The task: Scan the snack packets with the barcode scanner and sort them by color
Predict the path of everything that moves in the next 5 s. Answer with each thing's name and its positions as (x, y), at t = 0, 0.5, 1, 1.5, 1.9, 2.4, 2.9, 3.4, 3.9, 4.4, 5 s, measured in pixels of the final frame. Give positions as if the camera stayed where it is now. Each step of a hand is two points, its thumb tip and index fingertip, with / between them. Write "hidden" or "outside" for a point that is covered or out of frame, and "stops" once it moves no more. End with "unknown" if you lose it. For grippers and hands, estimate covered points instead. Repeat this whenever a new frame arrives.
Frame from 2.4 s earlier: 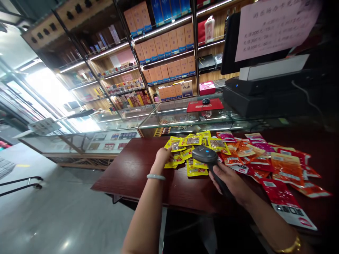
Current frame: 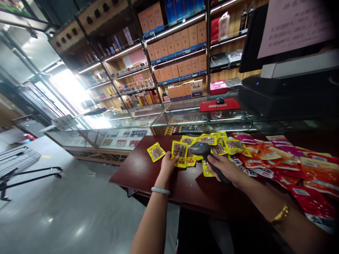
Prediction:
black barcode scanner: (207, 155) (203, 154) (209, 156) (204, 154) (204, 145) (210, 145) (209, 146) (219, 140) (222, 137) (218, 139) (215, 142)
yellow snack packet: (180, 153) (160, 155) stops
yellow snack packet: hidden (186, 160) (186, 155) (178, 157) (158, 166) (160, 168) stops
yellow snack packet: (187, 141) (187, 141) (187, 141) (187, 141) (187, 141) (185, 143) (182, 148) (177, 151) stops
yellow snack packet: hidden hidden hidden hidden hidden hidden hidden (205, 139) (204, 140) (194, 136) (172, 134)
left hand: (178, 157)/(174, 158) (163, 154)/(156, 153) (185, 160)/(180, 158) (176, 163)/(172, 162) (176, 151)/(166, 145) (179, 148)/(177, 147) (177, 151)/(173, 154) (191, 143)/(187, 144) (193, 142)/(190, 142) (188, 139)/(185, 140) (168, 139)/(169, 141)
right hand: (207, 155)/(210, 164) (204, 155)/(207, 164) (210, 157)/(212, 166) (205, 156)/(207, 164) (206, 146)/(208, 154) (211, 144)/(213, 154) (211, 146)/(212, 154) (219, 138)/(221, 147) (222, 135)/(223, 144) (219, 138)/(221, 148) (216, 142)/(218, 150)

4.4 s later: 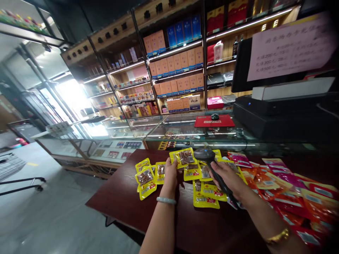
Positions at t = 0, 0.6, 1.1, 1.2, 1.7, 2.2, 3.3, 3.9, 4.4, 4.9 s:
black barcode scanner: (210, 162) (206, 166) (209, 164) (210, 163) (212, 162) (212, 162) (213, 161) (214, 160) (220, 158) (212, 164)
yellow snack packet: (184, 157) (160, 154) (161, 161) (161, 161) (161, 161) (161, 161) hidden hidden hidden hidden
yellow snack packet: (192, 172) (192, 172) (193, 168) (188, 165) (182, 157) (155, 164) (155, 164) hidden hidden hidden
yellow snack packet: hidden hidden hidden hidden hidden (194, 165) (180, 154) (160, 164) stops
yellow snack packet: hidden hidden hidden hidden hidden hidden (201, 160) (201, 159) (196, 152) (179, 155)
left hand: (179, 158)/(177, 158) (157, 157)/(159, 159) (196, 172)/(185, 169) (190, 167)/(183, 166) (183, 158)/(178, 160) (193, 172)/(185, 170) (173, 157)/(174, 159) (193, 155)/(195, 156) (189, 149)/(187, 150) (168, 152)/(166, 156)
right hand: (210, 162)/(212, 173) (207, 166)/(210, 175) (208, 164)/(211, 172) (209, 163)/(212, 171) (213, 161)/(214, 170) (212, 161)/(215, 171) (213, 161)/(215, 169) (215, 158)/(215, 168) (219, 155)/(220, 165) (212, 164)/(213, 173)

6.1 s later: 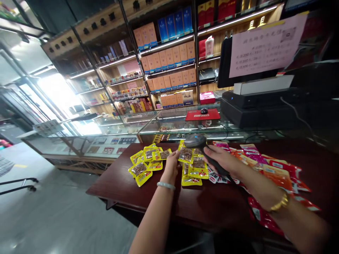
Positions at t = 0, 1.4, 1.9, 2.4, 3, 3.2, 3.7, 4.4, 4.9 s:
black barcode scanner: (202, 148) (220, 178) (206, 175) (210, 178) (213, 178) (209, 176) (209, 177) (218, 178) (218, 172)
yellow snack packet: (185, 155) (152, 151) (152, 151) (152, 151) (152, 151) (152, 151) hidden hidden hidden
yellow snack packet: (197, 163) (195, 163) (179, 168) (151, 172) (151, 172) (151, 172) hidden hidden hidden
yellow snack packet: (191, 181) (191, 181) (191, 181) (191, 181) (185, 166) (182, 166) (164, 157) (157, 166) (157, 166)
yellow snack packet: hidden (198, 150) (198, 150) (198, 150) (198, 150) (198, 150) (198, 150) (198, 150) (191, 152)
left hand: (181, 150)/(181, 152) (191, 167)/(186, 169) (174, 167)/(171, 170) (183, 171)/(176, 167) (182, 173)/(176, 172) (180, 173)/(173, 173) (166, 162)/(160, 157) (198, 157)/(191, 156) (192, 158)/(185, 156)
right hand: (202, 148)/(207, 157) (219, 181)/(219, 187) (208, 180)/(207, 187) (211, 182)/(210, 188) (214, 181)/(211, 187) (210, 180)/(209, 186) (210, 181)/(209, 188) (220, 182)/(218, 189) (218, 174)/(219, 184)

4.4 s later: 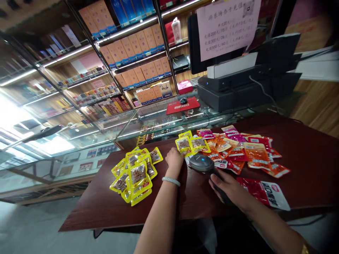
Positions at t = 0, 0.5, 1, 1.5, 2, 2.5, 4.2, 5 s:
black barcode scanner: (208, 170) (206, 165) (191, 164) (207, 167) (222, 161) (201, 156) (200, 173) (233, 168)
yellow snack packet: (183, 145) (176, 151) (170, 156) (158, 168) stops
yellow snack packet: (199, 145) (199, 145) (199, 145) (199, 145) (192, 143) (177, 156) (162, 163) (162, 163)
yellow snack packet: (185, 135) (185, 135) (185, 135) (185, 135) (185, 135) (185, 135) (141, 161) (149, 158)
right hand: (210, 175)/(209, 181) (207, 168)/(209, 177) (192, 167)/(195, 175) (209, 171)/(211, 180) (223, 165)/(224, 173) (203, 159)/(205, 168) (202, 179)/(204, 185) (238, 170)/(234, 176)

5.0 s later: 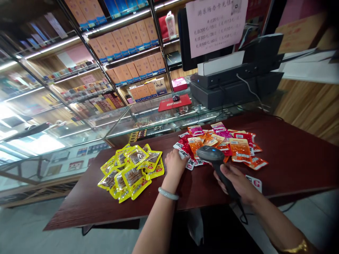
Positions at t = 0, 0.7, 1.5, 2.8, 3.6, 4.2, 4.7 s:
black barcode scanner: (216, 162) (198, 151) (199, 150) (199, 154) (198, 151) (204, 151) (193, 153)
red and white snack packet: (184, 155) (167, 154) hidden (163, 144) stops
red and white snack packet: hidden (180, 158) (180, 158) (174, 154) (164, 155) (149, 166) (149, 166)
red and white snack packet: hidden hidden hidden hidden (179, 144) (181, 146) (171, 154)
left hand: (187, 157)/(179, 154) (168, 158)/(164, 157) unknown
right hand: (219, 164)/(217, 170) (201, 152)/(203, 161) (201, 152)/(202, 158) (200, 155)/(202, 163) (200, 153)/(202, 162) (206, 152)/(207, 160) (194, 153)/(197, 163)

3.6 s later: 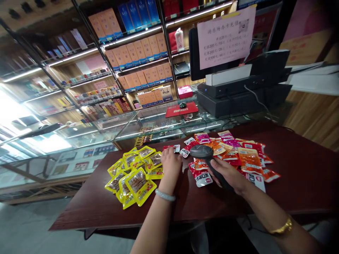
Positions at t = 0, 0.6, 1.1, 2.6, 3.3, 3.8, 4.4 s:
black barcode scanner: (207, 158) (214, 159) (202, 159) (212, 161) (212, 165) (208, 176) (200, 170)
red and white snack packet: (179, 159) (170, 168) stops
red and white snack packet: (187, 150) (189, 152) (179, 160) (173, 162) hidden hidden hidden
orange snack packet: hidden (200, 163) (200, 163) (195, 162) (168, 160) hidden hidden
red and white snack packet: (201, 175) (201, 175) (201, 175) (201, 175) (199, 189) (178, 164) (174, 160)
left hand: (178, 154)/(174, 148) (190, 157)/(181, 152) (179, 162)/(172, 160) (189, 166)/(188, 167) (189, 182)/(184, 171) (173, 160)/(172, 161) (162, 158)/(157, 156)
right hand: (210, 160)/(211, 169) (216, 160)/(216, 168) (204, 160)/(206, 170) (215, 164)/(216, 172) (213, 167)/(214, 173) (212, 181)/(212, 188) (205, 175)/(209, 184)

